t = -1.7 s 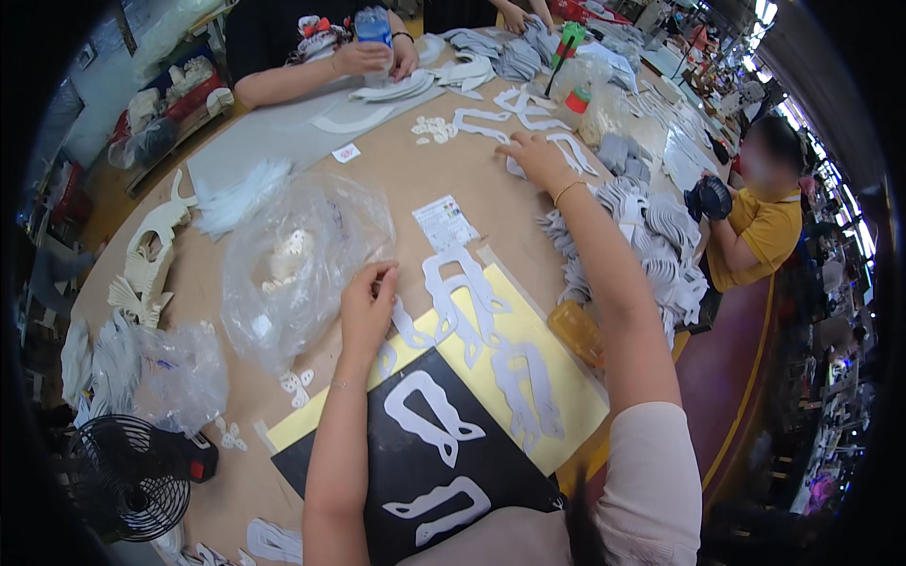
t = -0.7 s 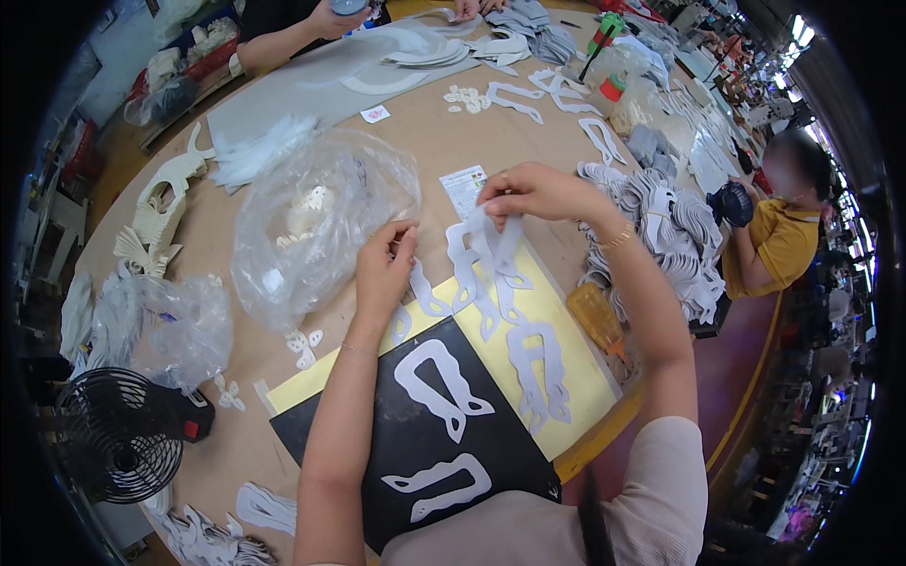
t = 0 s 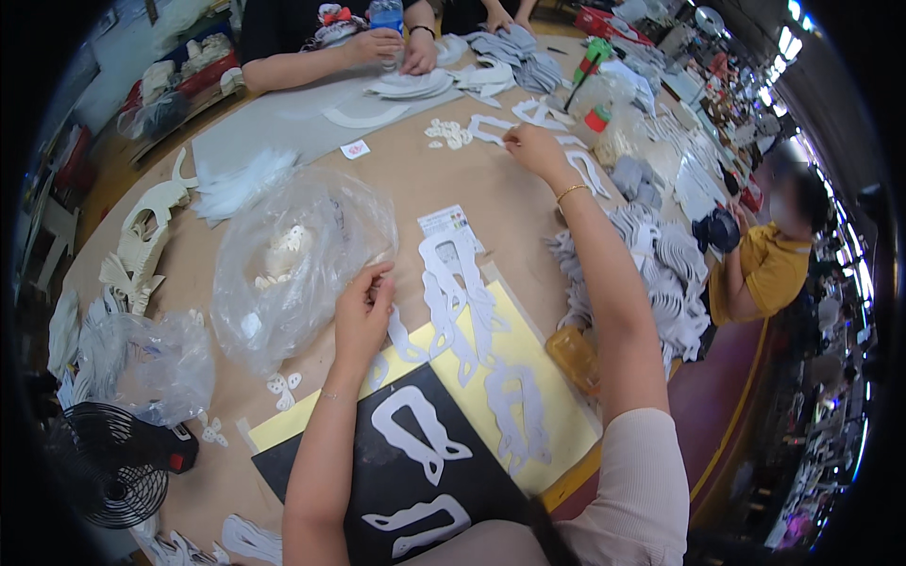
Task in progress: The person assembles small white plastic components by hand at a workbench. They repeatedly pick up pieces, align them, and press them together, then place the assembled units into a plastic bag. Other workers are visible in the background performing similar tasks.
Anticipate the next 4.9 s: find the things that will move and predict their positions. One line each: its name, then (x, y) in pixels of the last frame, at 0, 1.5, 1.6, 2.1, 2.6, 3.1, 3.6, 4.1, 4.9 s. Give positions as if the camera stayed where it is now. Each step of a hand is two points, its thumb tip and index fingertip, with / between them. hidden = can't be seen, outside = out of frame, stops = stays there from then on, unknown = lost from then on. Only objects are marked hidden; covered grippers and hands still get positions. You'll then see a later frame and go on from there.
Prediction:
white U-shaped fabric cutout: (491, 130) (521, 238) (501, 263) (443, 278) (435, 248) stops
white U-shaped fabric cutout: (587, 171) (587, 171) (587, 171) (587, 171) (587, 171) (555, 162) (566, 160) (539, 152) (497, 330)
left hand: (389, 282)/(391, 269) (394, 283)/(396, 271) (393, 282)/(396, 268) (389, 285)/(392, 273) (388, 284)/(391, 275) (388, 290)/(390, 278) (392, 285)/(394, 273) (387, 282)/(391, 270) (319, 254)/(320, 239)
right hand: (502, 152)/(499, 142) (533, 214)/(528, 217) (495, 234)/(495, 239) (457, 240)/(461, 248) (449, 175)/(452, 165) (574, 158)/(581, 154) (557, 139)/(571, 135) (554, 133)/(551, 139) (509, 327)/(497, 322)

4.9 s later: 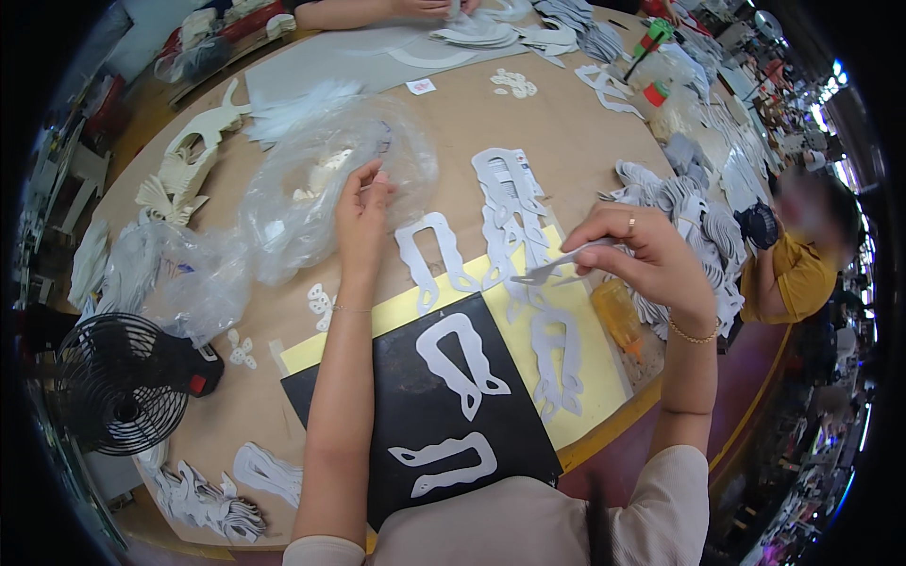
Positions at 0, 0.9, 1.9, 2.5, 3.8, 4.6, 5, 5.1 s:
white U-shaped fabric cutout: (558, 265) (509, 242) hidden hidden hidden hidden hidden hidden
large clear plastic bag: (328, 184) (320, 184) (280, 138) (283, 170) (318, 203) (320, 211) (283, 169) (312, 200)
bunch of small cream plastic pieces: (324, 173) (303, 176) (271, 161) (275, 198) (285, 220) (289, 205) (303, 226) (307, 232)
left hand: (384, 175)/(384, 163) (392, 217)/(372, 177) (191, 203)/(208, 199) (273, 236)/(223, 211) (302, 270)/(241, 219) (296, 256)/(248, 206) (268, 236)/(256, 205) (265, 249)/(264, 224)
right hand: (578, 255)/(567, 249) (423, 167)/(427, 155) (385, 91)/(343, 46) (339, 155)/(318, 138) (290, 177)/(301, 179) (302, 146)/(282, 119) (360, 183)/(328, 164) (378, 225)/(351, 206)

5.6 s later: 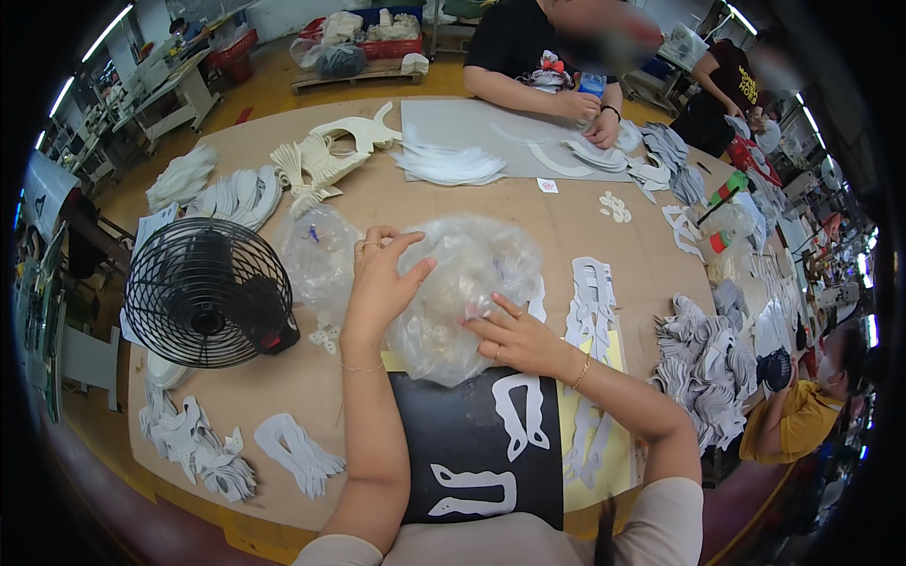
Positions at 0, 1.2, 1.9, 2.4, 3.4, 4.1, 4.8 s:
large clear plastic bag: (464, 294) (472, 138) (465, 193) (424, 210) (406, 217) (411, 221) (416, 223)
left hand: (424, 258)/(411, 228) (372, 206)/(348, 185) (449, 232)/(444, 210) (392, 225)/(400, 205) (374, 227)/(384, 209) stops
right hand: (490, 349)/(496, 348) (548, 150)/(543, 124) (475, 282)/(450, 261) unknown

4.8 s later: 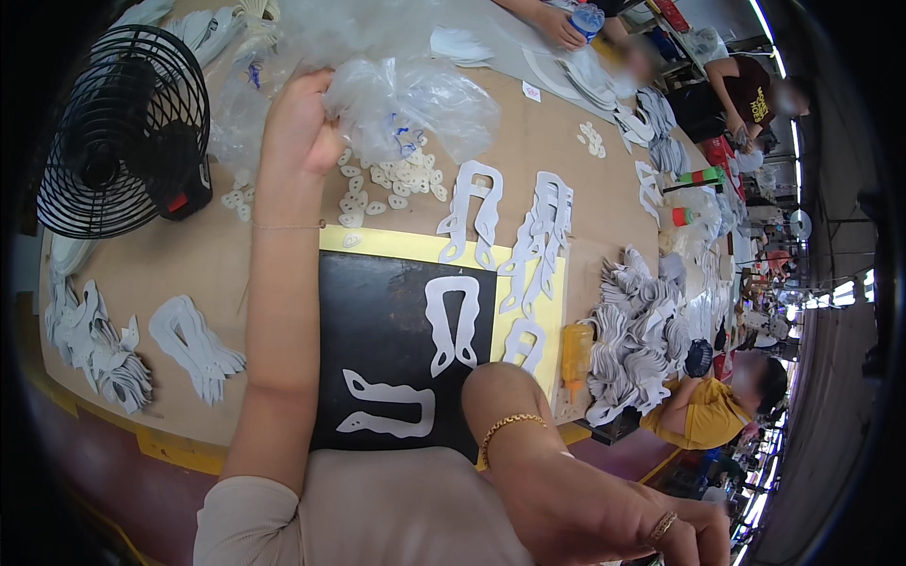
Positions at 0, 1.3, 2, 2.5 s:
large clear plastic bag: (382, 78) (405, 87) (632, 172) (510, 163)
left hand: (331, 70)/(351, 59) (372, 88)/(404, 70) (510, 149)/(500, 68) (531, 166)/(536, 105)
right hand: outside (468, 305)/(626, 211) (641, 178)/(656, 157) (484, 231)/(505, 197)

